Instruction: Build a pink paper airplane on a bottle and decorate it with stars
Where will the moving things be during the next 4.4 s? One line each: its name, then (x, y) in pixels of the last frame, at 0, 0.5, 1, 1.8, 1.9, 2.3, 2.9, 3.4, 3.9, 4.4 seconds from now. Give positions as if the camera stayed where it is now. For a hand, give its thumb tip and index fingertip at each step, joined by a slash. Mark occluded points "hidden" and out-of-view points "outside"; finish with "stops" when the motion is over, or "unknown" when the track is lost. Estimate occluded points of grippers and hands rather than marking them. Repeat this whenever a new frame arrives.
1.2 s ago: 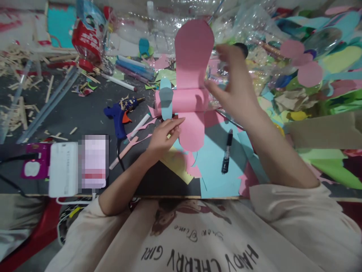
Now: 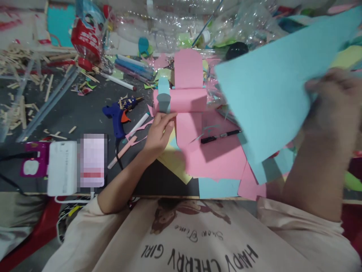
light blue paper sheet: (271, 98) (190, 134) (192, 165) (193, 151) (195, 153) (198, 154) (200, 153) (200, 155) (200, 152) (198, 155)
left hand: (173, 122)/(178, 117) (175, 124)/(167, 123) (185, 148)/(183, 144) (180, 130)/(179, 127) (180, 133)/(182, 131) (183, 134)/(184, 136) (188, 134)/(182, 131) (188, 133)/(179, 138) (189, 135)/(176, 139) (183, 132)/(176, 138)
right hand: (286, 93)/(290, 90) (230, 139)/(218, 135) (233, 140)/(227, 134) (218, 118)/(214, 121) (201, 119)/(198, 126) (188, 137)/(185, 138) (188, 134)/(192, 136) (184, 133)/(190, 137) (186, 128)/(192, 132) (182, 131)/(186, 136)

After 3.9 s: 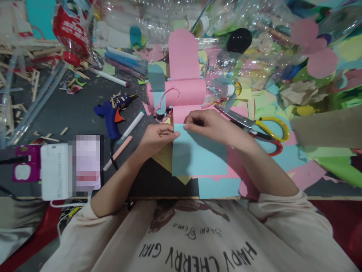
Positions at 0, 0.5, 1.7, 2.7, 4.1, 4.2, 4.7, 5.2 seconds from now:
light blue paper sheet: (199, 153) (197, 156) (197, 159) (191, 156) (207, 109) (209, 112) (208, 123) (209, 109)
left hand: (187, 135)/(173, 139) (180, 131)/(173, 138) (176, 130)/(172, 138) (173, 130)/(169, 139) (176, 126)/(169, 123) (177, 130)/(170, 123) (174, 132)/(169, 125) (175, 129)/(169, 131)
right hand: (183, 127)/(190, 131) (179, 130)/(184, 136) (181, 130)/(183, 137) (196, 128)/(204, 134) unknown

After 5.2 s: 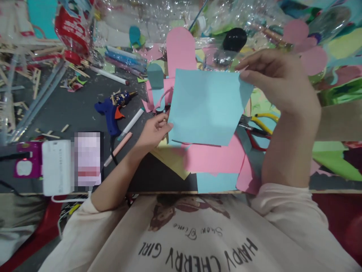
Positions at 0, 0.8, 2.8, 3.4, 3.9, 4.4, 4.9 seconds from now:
light blue paper sheet: (206, 106) (201, 97) (187, 72) (186, 70) (192, 73) (194, 73) (195, 73)
red and yellow scissors: (253, 125) (255, 126) (235, 172) (213, 165) (208, 164) (205, 163) (205, 162)
left hand: (173, 126)/(168, 128) (176, 121)/(170, 123) (172, 114)/(166, 113) (172, 119)/(165, 117) (176, 121)/(169, 117) (178, 123)/(172, 115) (177, 122)/(172, 114)
right hand: (238, 76)/(235, 74) (254, 126)/(250, 120) (238, 190)/(229, 181) (219, 176)/(211, 177) (215, 175)/(206, 173) (209, 175)/(207, 178) (208, 175)/(208, 178)

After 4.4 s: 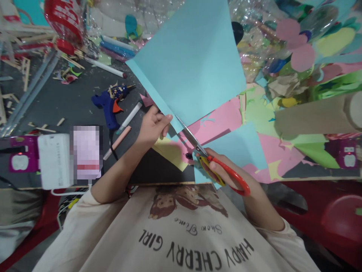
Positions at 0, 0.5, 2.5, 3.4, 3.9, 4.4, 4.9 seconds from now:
light blue paper sheet: (192, 66) (193, 66) (194, 75) (204, 88) (199, 87) (195, 89) (199, 87)
red and yellow scissors: (203, 154) (202, 153) (202, 154) (199, 153) (198, 152) (196, 153) (195, 154)
left hand: (176, 116)/(170, 109) (176, 115)/(170, 108) (178, 121)/(175, 105) (180, 126)/(179, 109) (181, 126)/(179, 104) (176, 119)/(174, 104) (174, 116)/(173, 104)
right hand: (206, 165)/(204, 169) (205, 164)/(205, 168) (211, 169)/(194, 161) (209, 169)/(192, 164) (204, 168)/(193, 164) (195, 168)/(190, 162) (192, 169)/(190, 162)

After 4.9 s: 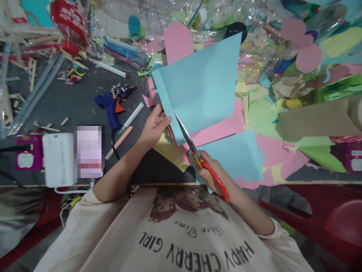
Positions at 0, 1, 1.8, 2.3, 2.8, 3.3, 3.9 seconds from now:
light blue paper sheet: (201, 88) (183, 76) (192, 93) (195, 96) (218, 111) (222, 113) (218, 109)
red and yellow scissors: (196, 155) (217, 150) hidden hidden (232, 156) (223, 145) (220, 140)
left hand: (176, 117)/(174, 104) (162, 107)/(160, 94) (170, 107)/(168, 116) (173, 115)/(168, 123) (180, 122)/(179, 125) (182, 126)/(182, 125) (182, 129)/(183, 124)
right hand: (193, 170)/(191, 162) (234, 154)/(209, 150) unknown

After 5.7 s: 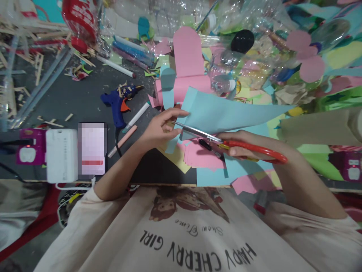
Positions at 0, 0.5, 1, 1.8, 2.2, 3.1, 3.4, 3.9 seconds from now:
light blue paper sheet: (221, 113) (220, 115) (221, 115) (191, 83) (210, 92) (225, 136) (228, 137) (228, 137)
red and yellow scissors: (222, 142) (223, 142) (222, 142) (255, 135) (272, 135) (261, 147) (255, 146) (270, 135)
small light blue paper strip: (172, 144) (174, 145) (174, 145) (165, 135) (174, 150) (179, 172) (176, 169) (186, 135)
left hand: (182, 131)/(187, 116) (181, 132)/(189, 116) (180, 132)/(189, 117) (174, 119)/(168, 87) (191, 140)/(192, 106) (189, 167)/(207, 140) (189, 165)/(208, 146) (185, 133)/(185, 109)
right hand: (223, 155)/(218, 154) (223, 153)/(219, 155) (222, 154)/(221, 155) (267, 147)/(242, 144) (270, 132)/(255, 131) (251, 153)/(252, 143) (245, 151)/(249, 147) (272, 135)/(274, 129)

